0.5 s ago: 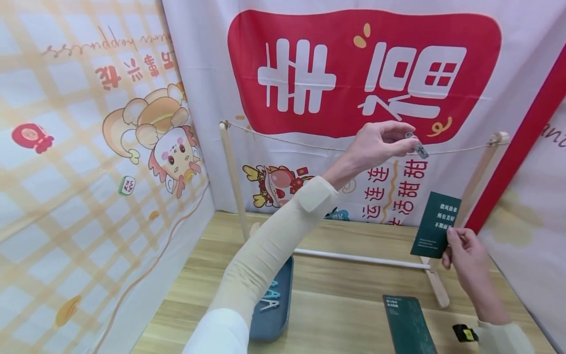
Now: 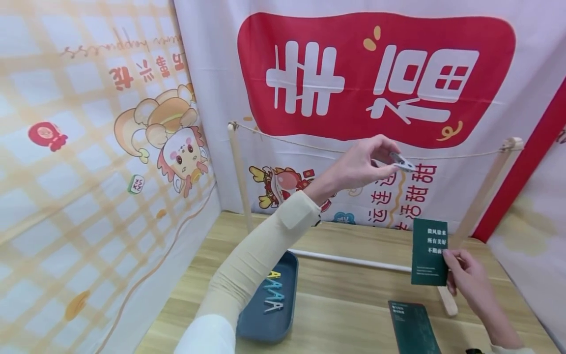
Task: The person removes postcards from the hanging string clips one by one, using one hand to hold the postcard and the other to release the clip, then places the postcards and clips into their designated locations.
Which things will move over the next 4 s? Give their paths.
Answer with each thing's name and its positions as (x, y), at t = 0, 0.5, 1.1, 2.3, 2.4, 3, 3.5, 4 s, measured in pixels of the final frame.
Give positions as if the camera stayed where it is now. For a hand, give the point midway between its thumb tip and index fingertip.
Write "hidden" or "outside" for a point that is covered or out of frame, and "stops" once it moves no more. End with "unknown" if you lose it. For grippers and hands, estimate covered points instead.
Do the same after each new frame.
dark green postcard with white text: (430, 253) (416, 273) (414, 293) (421, 320) (422, 323) (415, 326) stops
grey clothespin clip: (402, 163) (388, 189) (343, 213) (286, 271) (284, 278) (279, 305) (272, 321) (266, 320)
left hand: (395, 163) (374, 188) (329, 214) (275, 271) (275, 277) (271, 305) (264, 316) (259, 313)
right hand: (438, 254) (426, 270) (422, 291) unknown

